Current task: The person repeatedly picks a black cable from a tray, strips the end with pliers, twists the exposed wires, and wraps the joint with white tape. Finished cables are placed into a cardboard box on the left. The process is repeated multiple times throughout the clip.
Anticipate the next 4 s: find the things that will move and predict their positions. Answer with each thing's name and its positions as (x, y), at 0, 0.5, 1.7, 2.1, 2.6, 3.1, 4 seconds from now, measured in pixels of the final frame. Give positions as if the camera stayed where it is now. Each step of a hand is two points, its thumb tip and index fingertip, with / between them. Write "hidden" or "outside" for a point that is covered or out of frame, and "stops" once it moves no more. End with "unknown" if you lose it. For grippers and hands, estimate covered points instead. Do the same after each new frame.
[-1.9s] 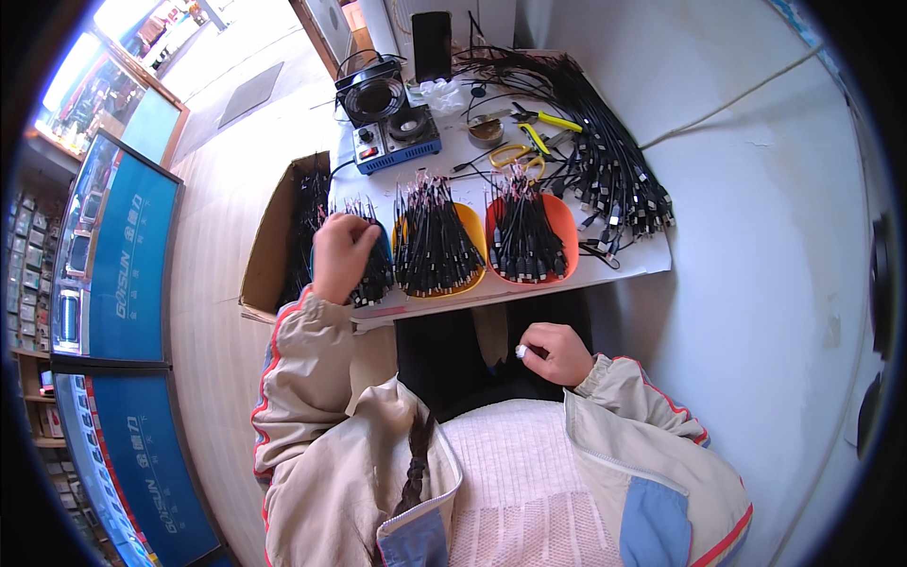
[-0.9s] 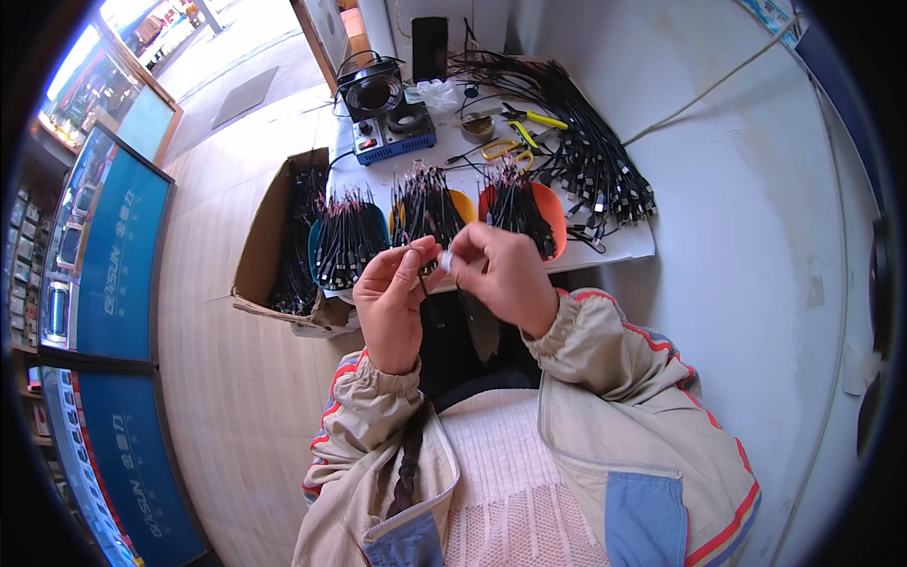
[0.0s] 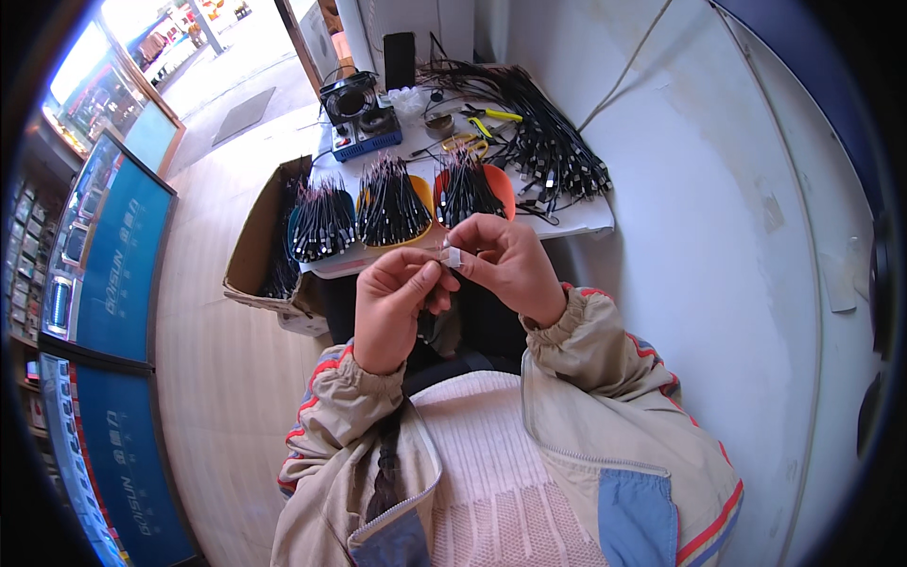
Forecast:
short black cable: (432, 269) (429, 277) (445, 309) (446, 309) (477, 357) (476, 355) (443, 223)
left hand: (430, 265)/(439, 261) (416, 275)/(428, 270) (436, 315)/(445, 310) (440, 312)/(449, 305) (473, 364)/(485, 355) (471, 361)/(482, 353) (440, 224)/(447, 221)
right hand: (450, 259)/(444, 249) (436, 269)/(434, 263) (460, 302)/(450, 294) (461, 293)/(448, 292) (482, 347)/(475, 341) (478, 345)/(468, 339) (485, 207)/(495, 209)

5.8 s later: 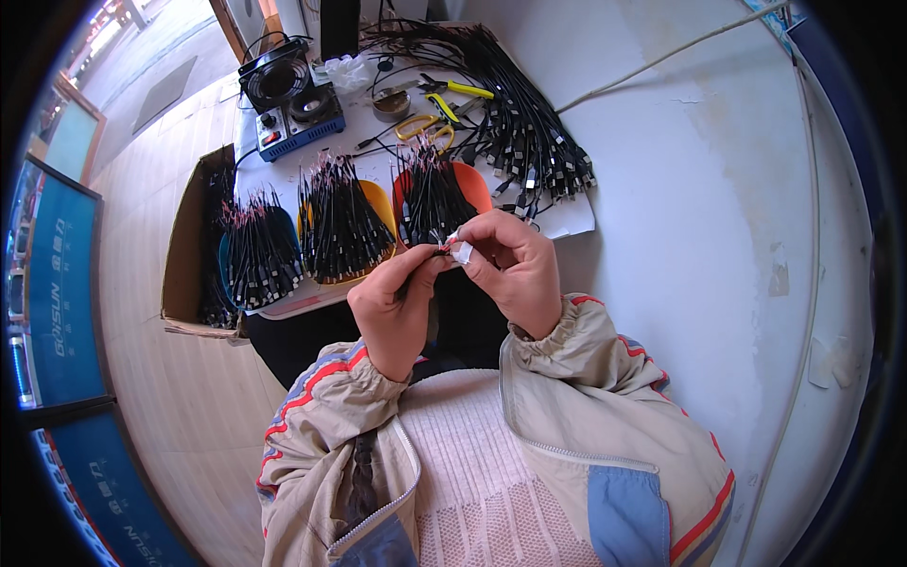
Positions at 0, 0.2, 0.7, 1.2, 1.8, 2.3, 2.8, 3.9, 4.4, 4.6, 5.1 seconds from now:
short black cable: (437, 255) (442, 262) (455, 264) (441, 247) (405, 237) (385, 241) (378, 242) (383, 232) (386, 235) (380, 243) (362, 245)
yellow-handled stripping pliers: (451, 94) (451, 94) (451, 94) (451, 94) (448, 93) (441, 93) (478, 84) (453, 282) (459, 281) (461, 286) (468, 236)
left hand: (432, 262)/(433, 248) (436, 266)/(450, 257) (448, 266)/(461, 262) (429, 251)/(439, 247) (396, 245)/(407, 239) (379, 252)/(388, 242) (373, 253)/(382, 243) (374, 245)/(382, 232) (377, 246)/(385, 234) (372, 251)/(383, 237) (357, 250)/(366, 240)
right hand: (461, 251)/(459, 240) (464, 247)/(454, 246) (481, 251)/(464, 243) (470, 246)/(467, 237) (458, 110)/(478, 86) (436, 115)/(466, 90) (486, 106)/(495, 99) (473, 322)/(448, 309) (471, 319)/(459, 308) (481, 321)/(458, 320) (496, 245)/(478, 244)

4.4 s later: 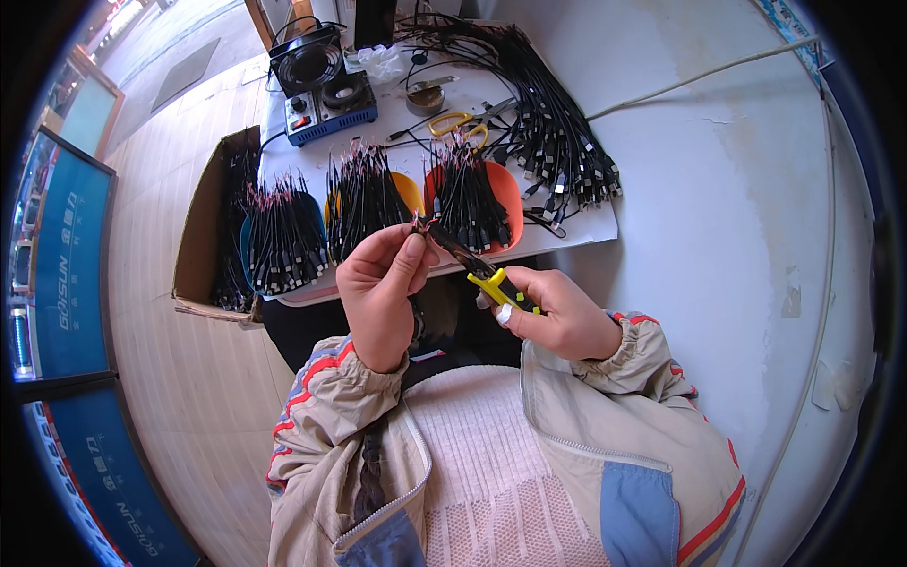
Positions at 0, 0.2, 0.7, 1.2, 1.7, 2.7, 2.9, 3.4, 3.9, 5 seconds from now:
short black cable: (421, 230) (416, 237) (397, 237) (410, 239) (449, 246) (459, 252) (468, 230) (375, 220) (402, 260) (461, 273)
yellow-handled stripping pliers: (490, 281) (493, 285) (499, 236) (477, 86) stops
long black USB cable: hidden hidden hidden hidden hidden (568, 116) (588, 108) (403, 305) (434, 247) hidden
left hand: (412, 239)/(420, 228) (407, 244)/(419, 231) (391, 243)/(400, 233) (402, 248)/(410, 240) (439, 254)/(453, 247) (454, 257)/(466, 257) (464, 228)/(480, 225) (372, 232)/(387, 217) (399, 269)/(412, 260) (454, 280)/(466, 269)
right hand: (500, 319)/(487, 307) (511, 322)/(487, 319) (528, 248)/(509, 244) (474, 102)/(497, 82) (475, 253)/(453, 234) (570, 134)/(577, 140) (556, 199)/(563, 204) (430, 298)/(432, 288) (461, 238)/(450, 220) (497, 260)/(491, 258)

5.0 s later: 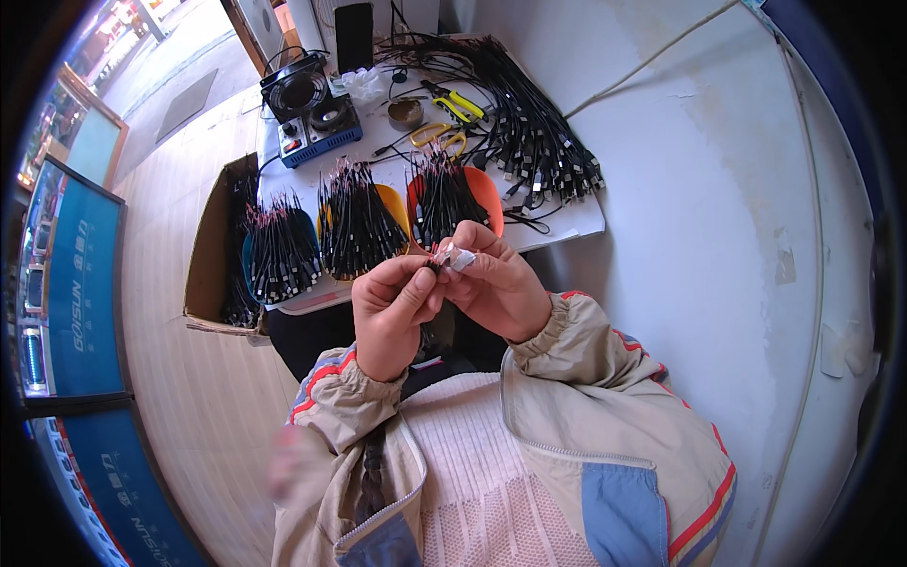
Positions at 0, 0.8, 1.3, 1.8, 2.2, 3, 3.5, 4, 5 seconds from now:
short black cable: (432, 266) (450, 281) (445, 279) (432, 287) (429, 302) (428, 302) (428, 305) (428, 317) (414, 332)
left hand: (426, 273)/(438, 263) (443, 287)/(455, 279) (440, 286)/(453, 280) (423, 293)/(435, 296) (417, 305)/(430, 307) (421, 313)/(422, 306) (426, 319)/(422, 304) (421, 324)/(422, 314) (403, 331)/(417, 325)
right hand: (465, 252)/(460, 251) (456, 261)/(447, 262) (456, 255)/(454, 249) (464, 237)/(476, 246) (458, 303)/(443, 281) (456, 302)/(451, 283) (451, 303)/(447, 295) (445, 312)/(440, 296) (440, 332)/(430, 320)

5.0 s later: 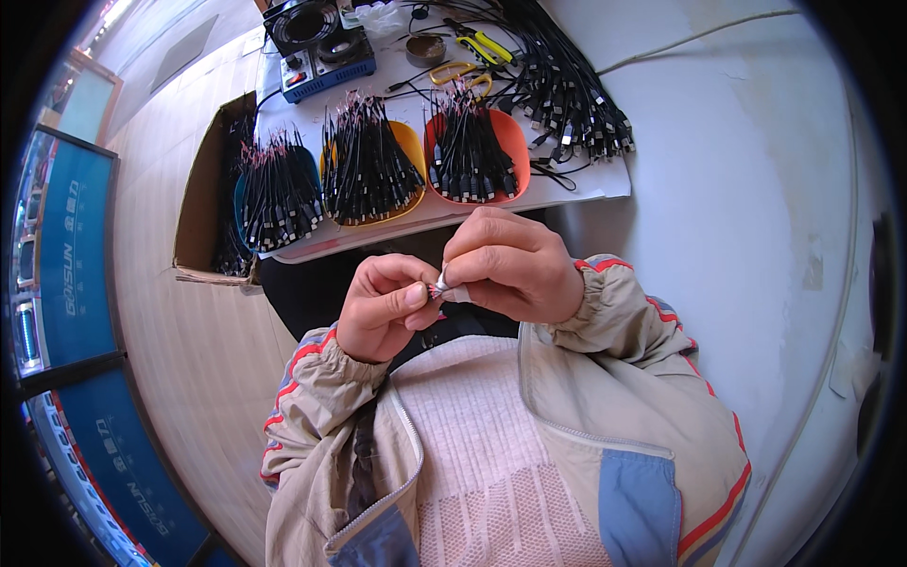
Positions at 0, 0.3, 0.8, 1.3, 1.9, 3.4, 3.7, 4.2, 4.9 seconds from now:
short black cable: (432, 291) (442, 287) (438, 280) (438, 285) (442, 284) (418, 54) (423, 54) (411, 48) (323, 53)
left hand: (419, 288)/(436, 282) (433, 288)/(439, 280) (425, 278)/(437, 272) (420, 283)/(439, 281) (431, 288)/(442, 278) (401, 56)/(411, 54) (407, 55)/(418, 54) (399, 51)/(407, 48) (314, 55)/(315, 54)
right hand: (462, 292)/(454, 278) (463, 283)/(453, 282) (466, 280)/(462, 261) (466, 279)/(461, 259) (465, 284)/(460, 263) (454, 309)/(440, 307) (454, 307)/(439, 307) (453, 302)/(440, 301) (450, 298)/(440, 296)

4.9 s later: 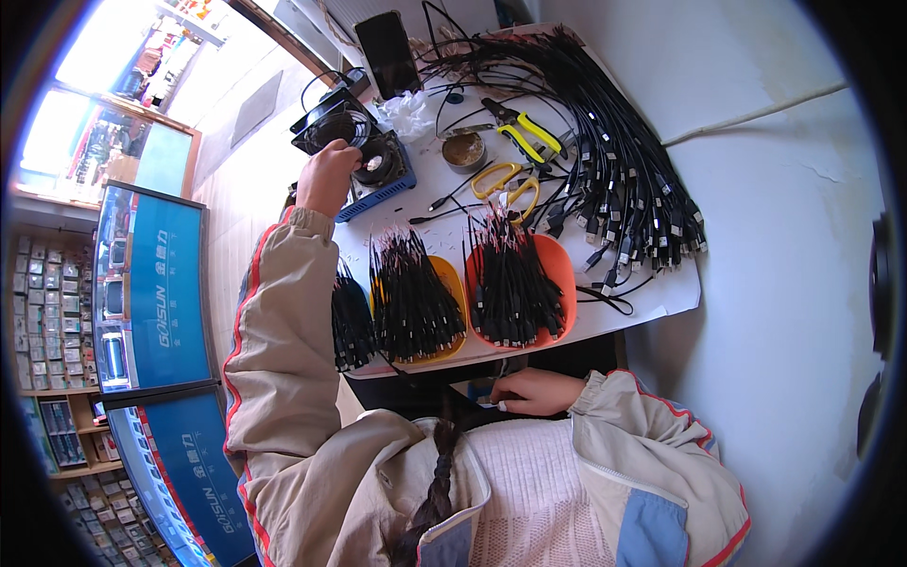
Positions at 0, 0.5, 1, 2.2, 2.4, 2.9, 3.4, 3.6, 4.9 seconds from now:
short black cable: (363, 160) (371, 158) (295, 236) (225, 313) hidden hidden hidden hidden hidden
short black cable: hidden hidden hidden hidden hidden hidden (327, 301) (317, 315) (442, 422)
left hand: (354, 164)/(356, 163) (358, 167)/(362, 167) (290, 216)/(291, 208) (192, 284)/(190, 280) (232, 230)/(214, 231) (319, 299)/(313, 299) (320, 299)/(315, 302) (310, 306)/(310, 311) (432, 416)/(448, 414)
right hand: (505, 406)/(498, 400) (503, 407)/(498, 401) (507, 397)/(501, 390) (516, 391)/(516, 383) (513, 392)/(514, 385) (511, 393)/(512, 386) (513, 393)/(514, 386) (513, 394)/(514, 386) (467, 395)/(457, 385)

